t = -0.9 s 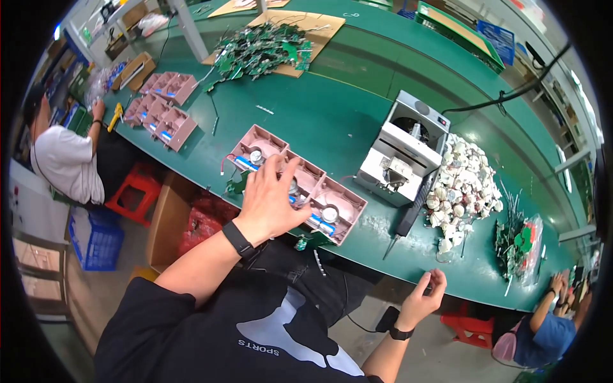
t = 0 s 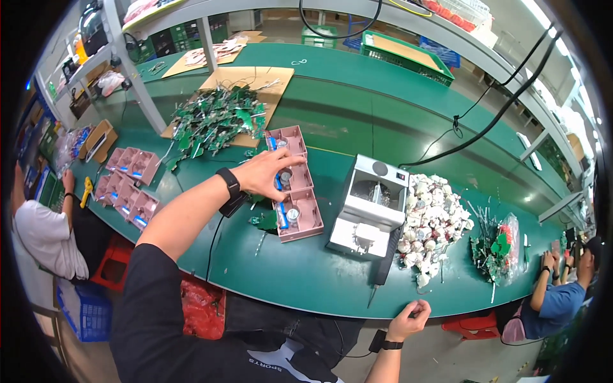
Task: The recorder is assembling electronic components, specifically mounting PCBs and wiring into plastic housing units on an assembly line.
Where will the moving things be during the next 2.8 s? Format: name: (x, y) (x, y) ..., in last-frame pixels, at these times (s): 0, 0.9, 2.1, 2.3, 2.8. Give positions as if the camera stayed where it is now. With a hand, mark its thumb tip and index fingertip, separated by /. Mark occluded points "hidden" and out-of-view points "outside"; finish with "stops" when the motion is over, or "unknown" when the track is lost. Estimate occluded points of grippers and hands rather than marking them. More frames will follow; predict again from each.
row of three pink housings with green circuit boards: (292, 182) (331, 117) (312, 129) stops
row of three pink housings with blue batteries: (129, 199) (129, 199) (129, 199) (138, 203) (145, 208)
left hand: (281, 197)/(305, 160) (347, 129)/(335, 104) (133, 203)/(121, 191) (130, 193)/(121, 182) (138, 200)/(131, 189)
right hand: (416, 304)/(419, 302) (414, 310)/(413, 310) (425, 294)/(423, 296) (420, 298)/(421, 300) (344, 297)/(344, 298)

